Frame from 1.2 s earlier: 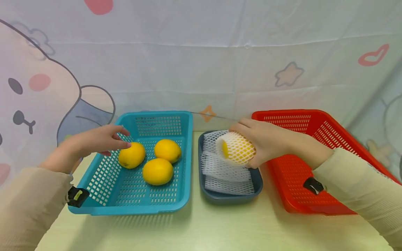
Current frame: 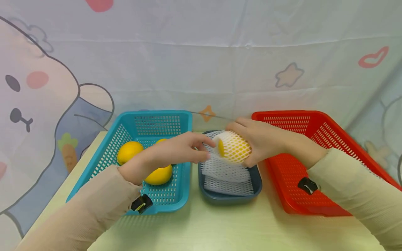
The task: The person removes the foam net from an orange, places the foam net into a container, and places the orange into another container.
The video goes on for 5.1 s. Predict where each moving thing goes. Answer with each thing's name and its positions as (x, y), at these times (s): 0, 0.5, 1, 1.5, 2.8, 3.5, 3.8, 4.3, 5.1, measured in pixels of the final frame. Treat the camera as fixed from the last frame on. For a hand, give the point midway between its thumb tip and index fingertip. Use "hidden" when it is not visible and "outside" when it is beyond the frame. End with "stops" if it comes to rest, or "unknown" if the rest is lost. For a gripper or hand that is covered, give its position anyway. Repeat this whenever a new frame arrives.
yellow-orange citrus fruit: hidden (233, 147) (231, 147) (229, 147) (224, 146) (222, 145) (219, 145) (216, 146) (209, 145)

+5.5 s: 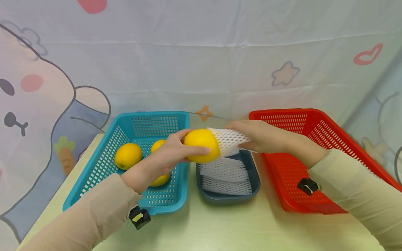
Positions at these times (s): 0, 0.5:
yellow-orange citrus fruit: (201, 146) (189, 146)
left hand: (202, 139) (191, 140)

